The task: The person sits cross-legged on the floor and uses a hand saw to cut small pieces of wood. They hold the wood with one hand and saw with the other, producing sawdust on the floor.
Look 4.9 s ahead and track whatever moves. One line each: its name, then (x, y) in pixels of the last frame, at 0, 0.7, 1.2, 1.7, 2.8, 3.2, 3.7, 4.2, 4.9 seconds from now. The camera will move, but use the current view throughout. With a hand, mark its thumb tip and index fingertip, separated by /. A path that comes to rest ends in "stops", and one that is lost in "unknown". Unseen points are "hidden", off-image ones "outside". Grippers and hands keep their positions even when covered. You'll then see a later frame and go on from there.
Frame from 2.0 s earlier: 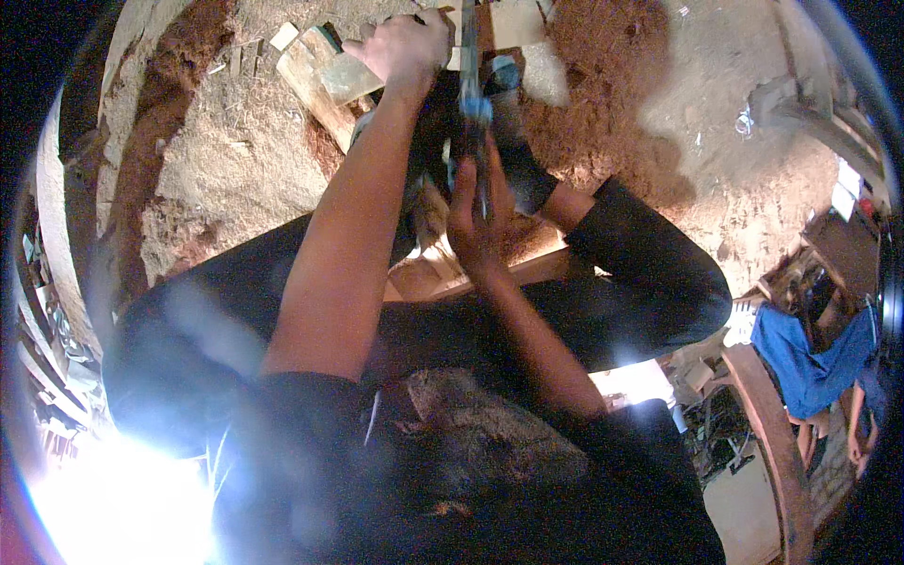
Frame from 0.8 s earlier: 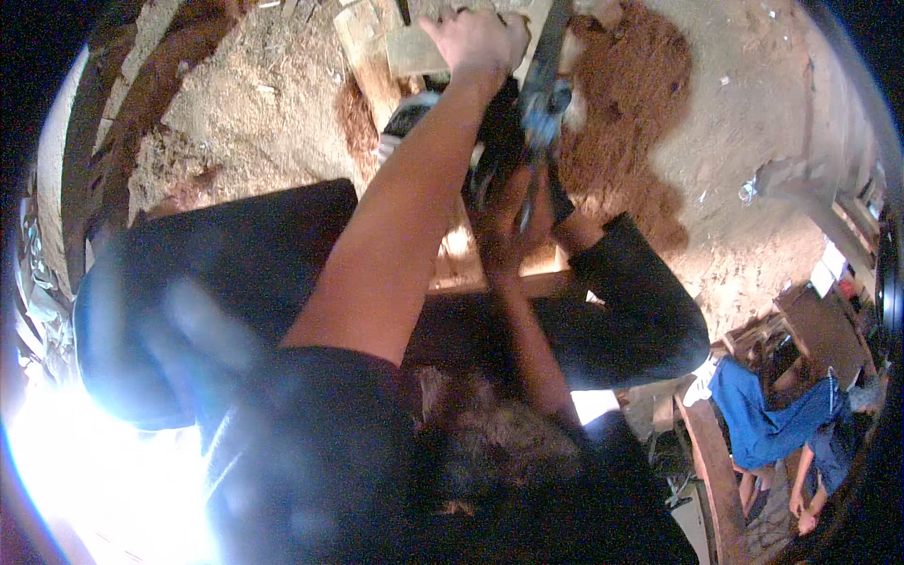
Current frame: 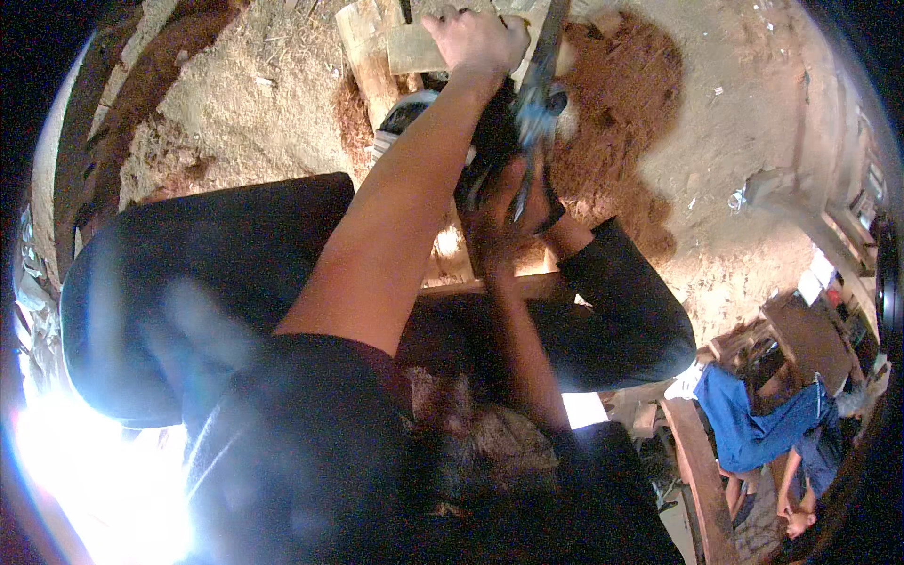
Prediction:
hand saw with blue tie on handle: (535, 102) (534, 80) (521, 119) (520, 99) (665, 201) (602, 96) (554, 61) (544, 67) (532, 118)
notched pale wooden plank: (483, 47) (483, 47) (493, 49) (486, 47) (498, 40) (476, 27) (494, 42) (489, 50) (493, 50)
left hand: (505, 13)/(474, 26) (501, 13)/(464, 26) (493, 19)/(461, 24) (487, 14)/(452, 19) (496, 5)/(463, 14) outside outside/(472, 10) (496, 3)/(470, 17) (495, 6)/(464, 18)
right hand: (521, 157)/(514, 148) (506, 147)/(508, 135) (499, 173)/(517, 146) (496, 163)/(511, 137) (656, 279)/(629, 275) (598, 174)/(582, 185) (546, 118)/(544, 103) (540, 112)/(545, 89) (518, 170)/(538, 142)

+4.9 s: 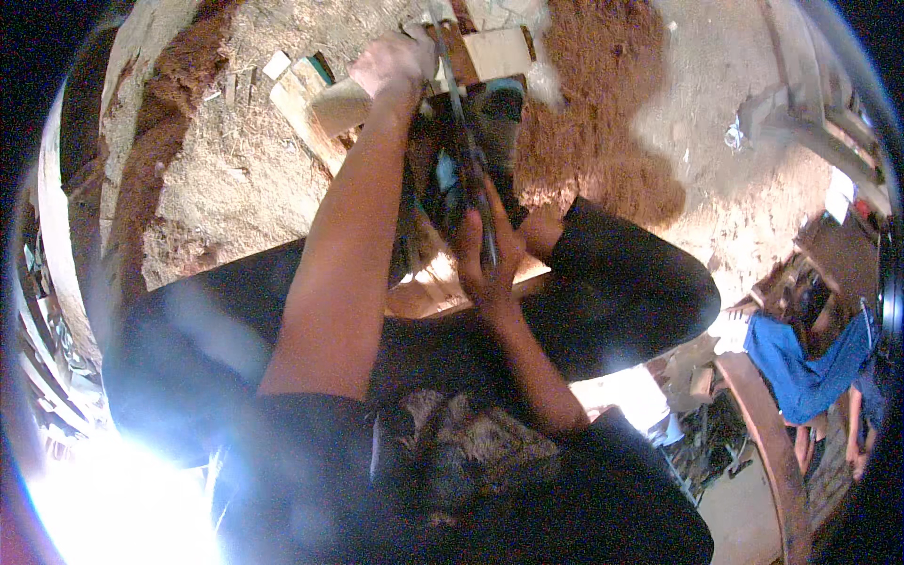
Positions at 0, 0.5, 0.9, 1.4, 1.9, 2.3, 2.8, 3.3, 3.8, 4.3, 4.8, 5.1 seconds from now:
hand saw with blue tie on handle: (463, 134) (439, 75) (451, 131) (454, 103) (447, 100) (454, 125) (473, 91) (458, 105) (466, 138) (447, 102) (455, 154) (452, 142)
right hand: (465, 191)/(479, 155) (444, 146)/(457, 113) (452, 175)/(469, 140) (456, 174)/(467, 143) (448, 148)/(464, 121) (462, 163)/(472, 135) (487, 172)/(482, 149) (458, 161)/(461, 134) (463, 210)/(478, 176) (450, 184)/(466, 150) (455, 220)/(478, 184) (449, 226)/(471, 186)

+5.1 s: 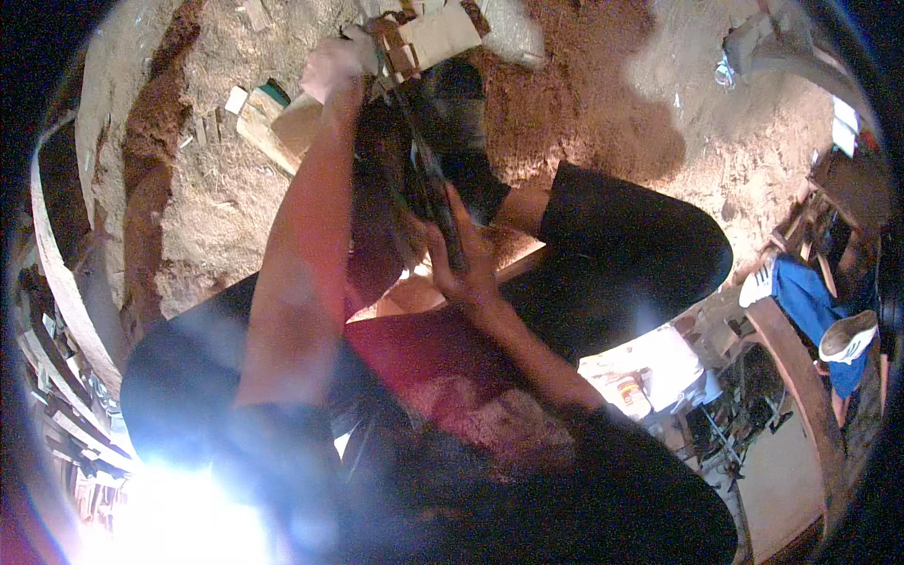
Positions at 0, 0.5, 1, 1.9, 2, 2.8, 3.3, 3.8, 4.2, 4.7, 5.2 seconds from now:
hand saw with blue tie on handle: (415, 134) (416, 119) (434, 109) (437, 118) (434, 123) (433, 138) (429, 135) (428, 139) (432, 140) (453, 168) (458, 175)
left hand: (348, 27)/(335, 51) (331, 22)/(322, 36) (363, 64)/(368, 30) (385, 69)/(387, 42) (375, 70)/(380, 43) (379, 69)/(388, 40) (383, 69)/(389, 35) (387, 63)/(384, 37) (386, 68)/(379, 43) (393, 66)/(385, 47) (394, 65)/(389, 44)
right hand: (428, 219)/(444, 174) (448, 201)/(458, 163) (478, 189)/(469, 189) (463, 202)/(466, 171) (460, 204)/(465, 172) (457, 215)/(457, 184) (453, 217)/(458, 184) (445, 216)/(453, 182) (452, 216)/(457, 183) (481, 250)/(488, 217) (483, 262)/(495, 226)

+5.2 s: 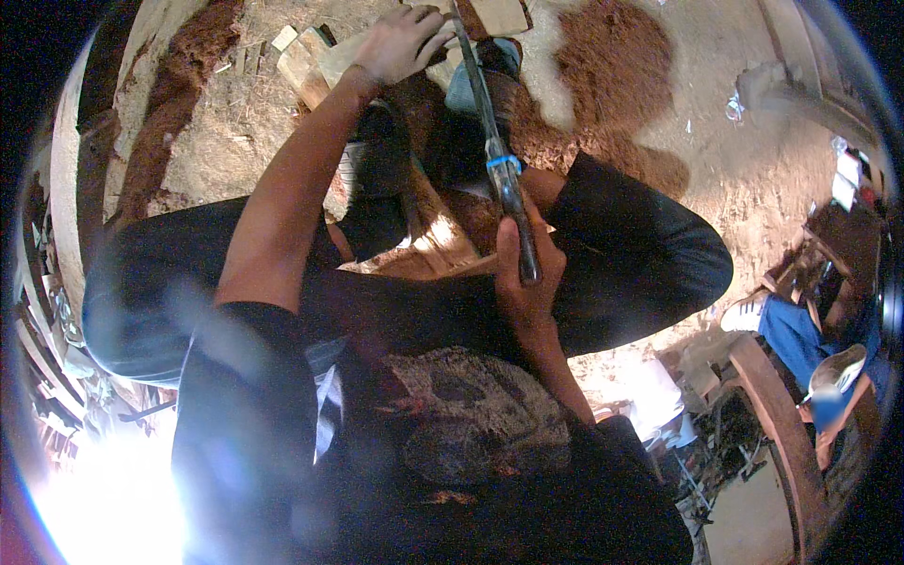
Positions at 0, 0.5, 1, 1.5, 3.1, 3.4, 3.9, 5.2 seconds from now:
hand saw with blue tie on handle: (490, 130) (493, 130) (503, 157) (494, 122) (491, 118) (498, 117) (505, 148) (509, 164)
left hand: (444, 36)/(444, 18) (446, 37)/(443, 16) (447, 40)/(446, 17) (430, 25)/(419, 0) (429, 30)/(424, 21) (434, 29)/(428, 15) (437, 20)/(430, 7) (434, 12)/outside
right hand: (499, 219)/(516, 188) (502, 223)/(520, 189) (524, 257)/(531, 226) (522, 215)/(530, 187) (511, 205)/(524, 170) (523, 202)/(526, 181) (532, 253)/(543, 218) (547, 302)/(560, 263)

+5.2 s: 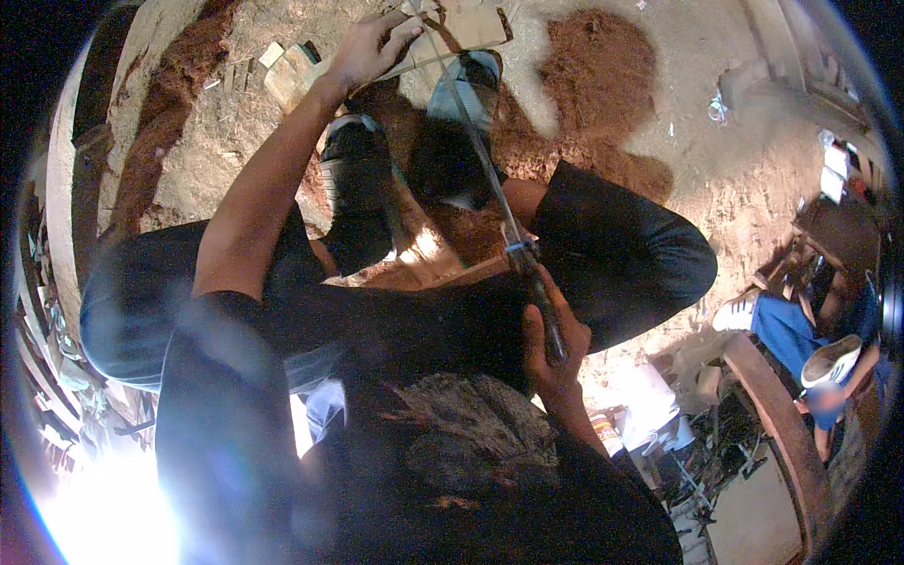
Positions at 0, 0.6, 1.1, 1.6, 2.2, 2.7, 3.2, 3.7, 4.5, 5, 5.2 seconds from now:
hand saw with blue tie on handle: (490, 177) (490, 172) (495, 191) (497, 191) (502, 197) (500, 192) (494, 171) (592, 132) (458, 59) (456, 63) (455, 72)
left hand: (415, 28)/(411, 15) (414, 31)/(410, 21) (415, 32)/(409, 18) (413, 35)/(410, 17) (416, 34)/(412, 16) (416, 32)/(415, 14) (414, 28)/(414, 13) (422, 27)/(415, 19) (412, 10)/(396, 32) (395, 11)/(386, 36) (397, 12)/(389, 36)
right hand: (531, 311)/(544, 273) (525, 300)/(538, 262) (528, 323)/(545, 282) (542, 328)/(553, 288) (546, 340)/(558, 299) (542, 337)/(556, 297) (535, 311)/(546, 273) (613, 257)/(614, 224) (479, 106)/(479, 92) (474, 114)/(479, 109) (469, 126)/(478, 107)

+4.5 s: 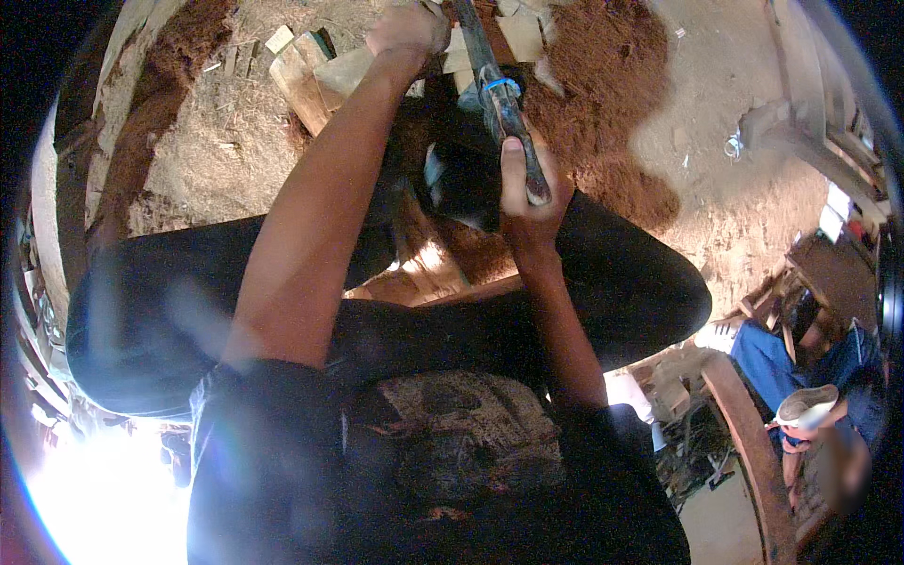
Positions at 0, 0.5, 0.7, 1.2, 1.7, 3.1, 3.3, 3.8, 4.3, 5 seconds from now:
hand saw with blue tie on handle: (492, 78) (488, 80) (487, 93) (484, 81) (485, 84) (478, 58) (484, 90) (478, 59) (485, 53) (476, 54)
left hand: (438, 3)/(416, 25) (420, 2)/(405, 27) (421, 3)/(409, 28) (421, 3)/(403, 28) (421, 0)/(405, 28) (438, 11)/(415, 32) (426, 5)/(400, 25) stops
right hand: (508, 137)/(508, 116) (502, 144)/(505, 134) (497, 159)/(506, 135) (496, 143)/(503, 128) (490, 152)/(504, 126) (482, 130)/(498, 101) (493, 151)/(507, 123) (487, 118)/(496, 93) (485, 114)/(485, 107) (480, 115)/(490, 96)

